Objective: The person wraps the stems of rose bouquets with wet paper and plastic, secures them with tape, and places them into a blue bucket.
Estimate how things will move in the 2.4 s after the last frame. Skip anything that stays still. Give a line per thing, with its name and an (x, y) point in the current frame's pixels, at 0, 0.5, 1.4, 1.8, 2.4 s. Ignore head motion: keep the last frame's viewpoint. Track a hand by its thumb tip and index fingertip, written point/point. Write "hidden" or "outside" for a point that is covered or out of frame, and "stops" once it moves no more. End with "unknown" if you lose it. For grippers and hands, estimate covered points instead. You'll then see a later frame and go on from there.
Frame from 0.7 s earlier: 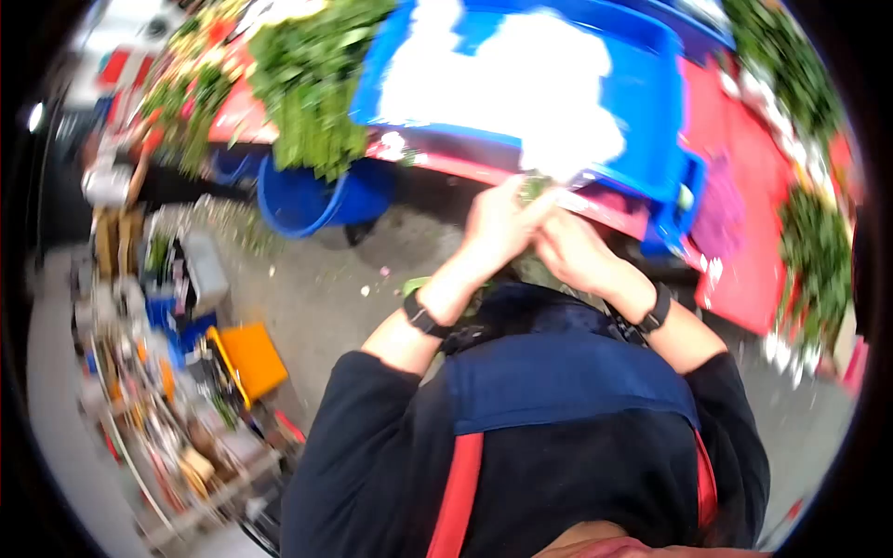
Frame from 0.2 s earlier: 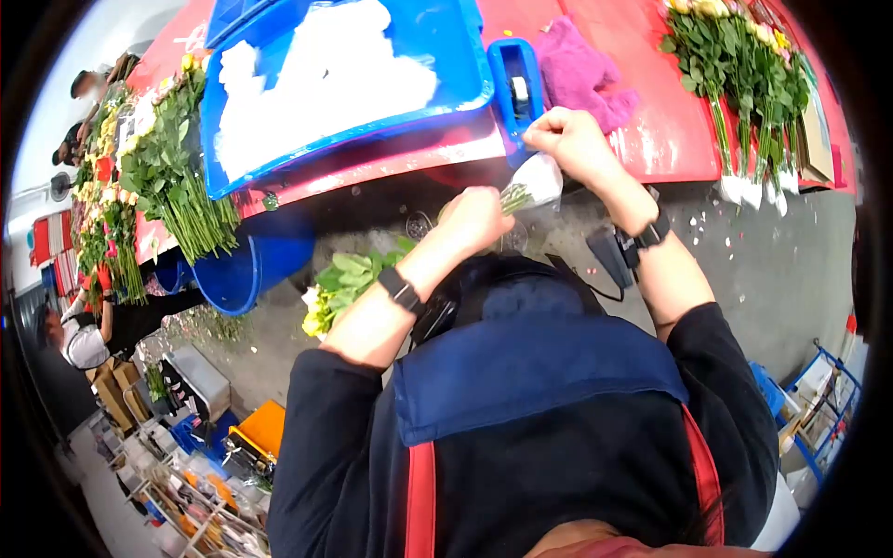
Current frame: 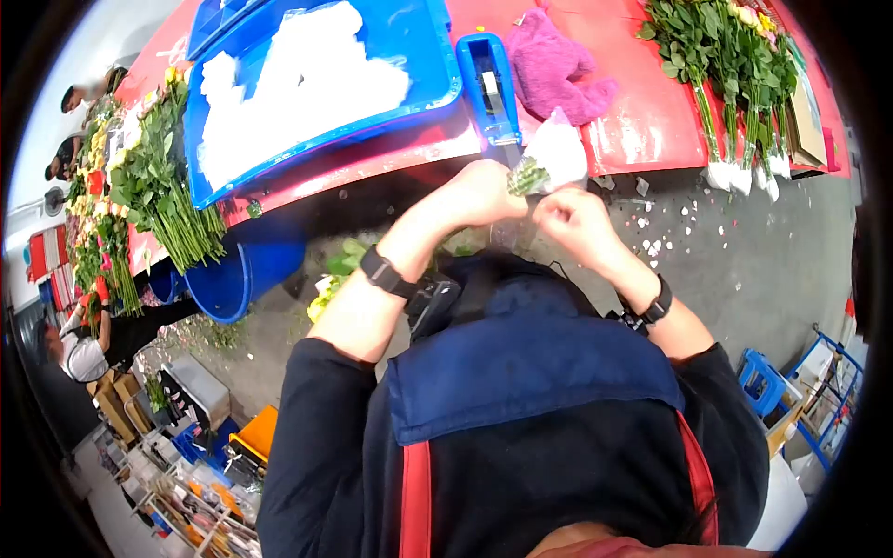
yellow and pink rose bouquet with wrapped stems: (360, 259) (370, 292) (328, 316) (321, 258) outside
left hand: (522, 214)/(506, 214) (528, 244)/(510, 238) (474, 262)/(462, 256) (465, 184)/(449, 185) (718, 157)/(734, 144)
right hand: (532, 219)/(532, 207) (529, 178)/(523, 167) (496, 200)/(482, 191) (487, 181)/(477, 188) (701, 135)/(709, 133)

